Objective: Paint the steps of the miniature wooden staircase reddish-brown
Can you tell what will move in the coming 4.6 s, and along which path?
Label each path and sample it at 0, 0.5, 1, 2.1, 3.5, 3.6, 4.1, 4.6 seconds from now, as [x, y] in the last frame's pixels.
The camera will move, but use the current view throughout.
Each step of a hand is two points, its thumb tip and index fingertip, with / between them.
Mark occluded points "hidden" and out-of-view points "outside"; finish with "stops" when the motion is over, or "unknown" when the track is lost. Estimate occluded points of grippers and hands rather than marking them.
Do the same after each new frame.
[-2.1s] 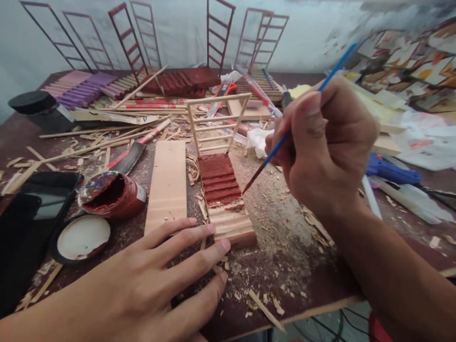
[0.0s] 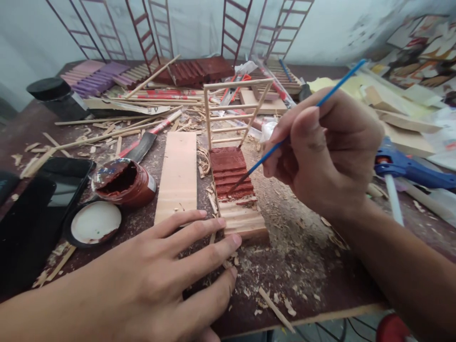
thin blue paintbrush: [296, 128] [297, 126] [299, 123] [300, 135] [312, 134] [305, 139] [299, 145] [290, 145]
right hand: [301, 111]/[277, 141] [298, 108]/[275, 139] [301, 107]/[280, 139] [301, 119]/[277, 153] [303, 124]/[285, 157] [296, 137]/[278, 162] [291, 145]/[273, 159] [286, 144]/[272, 166]

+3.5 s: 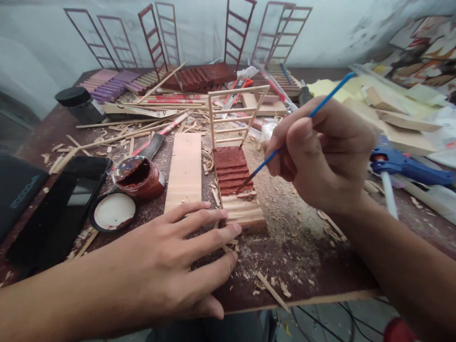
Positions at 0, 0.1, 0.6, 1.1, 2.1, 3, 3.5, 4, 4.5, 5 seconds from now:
thin blue paintbrush: [295, 133] [290, 137] [284, 141] [279, 142] [288, 140] [225, 91] [119, 143] hidden [283, 130] [277, 133]
left hand: [228, 310]/[236, 256] [228, 310]/[236, 256] [225, 309]/[235, 257] [226, 309]/[235, 256] [224, 310]/[237, 257] [225, 321]/[229, 264] [220, 316]/[225, 261] [222, 327]/[229, 263] [221, 310]/[233, 258] [221, 310]/[231, 258]
right hand: [286, 125]/[276, 153] [282, 135]/[270, 156] [278, 141]/[265, 153] [274, 141]/[266, 160] [286, 126]/[278, 157] unknown

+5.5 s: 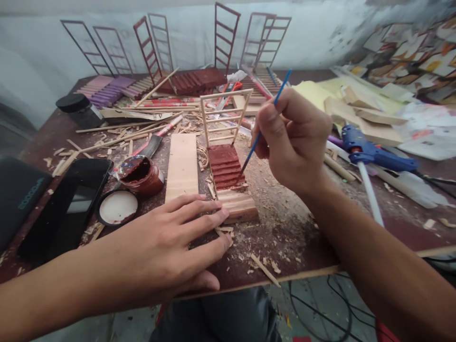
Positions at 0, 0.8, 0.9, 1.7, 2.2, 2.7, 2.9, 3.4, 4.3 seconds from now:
thin blue paintbrush: [264, 128] [272, 125] [267, 130] [262, 136] [258, 140] [264, 132] [255, 137] [256, 139] [262, 136]
right hand: [261, 106]/[266, 139] [262, 114]/[273, 139] [258, 118]/[269, 142] [255, 124]/[263, 150] [250, 134]/[248, 149] [258, 119]/[263, 144] [256, 120]/[255, 146] [250, 134]/[252, 151] [259, 118]/[262, 149]

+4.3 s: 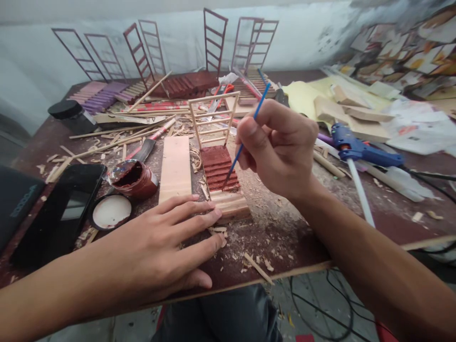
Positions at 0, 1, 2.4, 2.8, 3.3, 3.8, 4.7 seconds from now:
thin blue paintbrush: [246, 137] [243, 139] [264, 114] [220, 119] [127, 150] [261, 75] [246, 126]
left hand: [210, 278]/[220, 241] [211, 275]/[221, 241] [210, 283]/[224, 242] [216, 290]/[220, 243] [215, 295]/[218, 249] [214, 301]/[217, 249] [215, 279]/[226, 241]
right hand: [240, 120]/[247, 149] [234, 126]/[249, 153] [272, 79]/[267, 116] [242, 97]/[233, 105] [127, 150]/[127, 158] outside/[274, 58] [239, 115]/[252, 135]

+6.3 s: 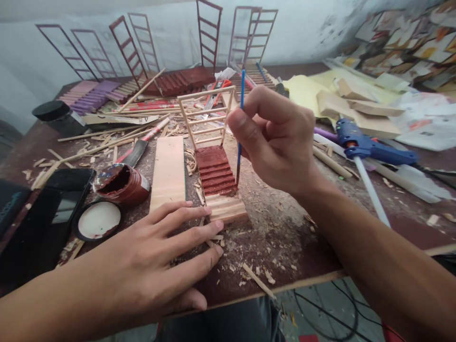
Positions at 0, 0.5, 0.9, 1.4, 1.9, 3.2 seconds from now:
thin blue paintbrush: [240, 129] [239, 133] [236, 135] [232, 137] stops
right hand: [228, 120]/[247, 141] [220, 134]/[249, 146] [215, 144]/[248, 152] [215, 138]/[235, 158] [213, 139]/[236, 160] [210, 155]/[232, 165]

